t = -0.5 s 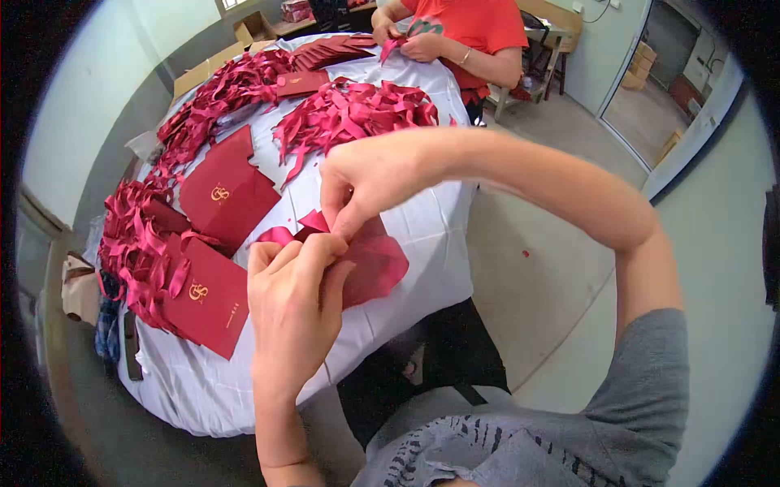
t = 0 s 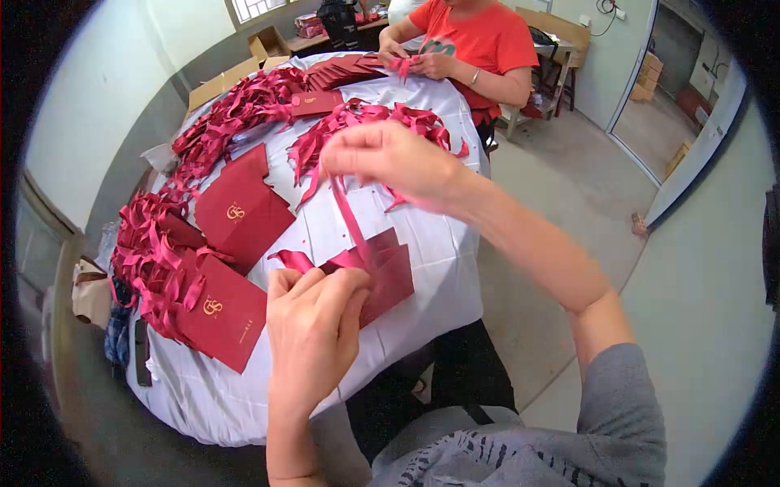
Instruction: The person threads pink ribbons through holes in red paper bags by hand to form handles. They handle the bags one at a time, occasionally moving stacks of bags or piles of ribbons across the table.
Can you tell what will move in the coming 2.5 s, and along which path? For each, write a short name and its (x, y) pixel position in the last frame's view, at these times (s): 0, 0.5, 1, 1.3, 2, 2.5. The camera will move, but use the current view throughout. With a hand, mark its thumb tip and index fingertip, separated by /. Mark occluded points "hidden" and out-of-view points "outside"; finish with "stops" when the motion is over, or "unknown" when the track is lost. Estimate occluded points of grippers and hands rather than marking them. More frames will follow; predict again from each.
pink ribbon: (356, 241) (347, 239) (332, 251) (337, 248) (343, 258) (326, 247)
left hand: (358, 289)/(359, 286) (374, 297)/(356, 284) (366, 288)/(358, 290) (371, 292)/(360, 293) (378, 298)/(359, 309) (377, 296)/(361, 297)
right hand: (323, 163)/(318, 175) (347, 198)/(324, 204) (348, 263)/(338, 254) (330, 247)/(336, 239) (361, 269)/(358, 262) (335, 262)/(320, 249)

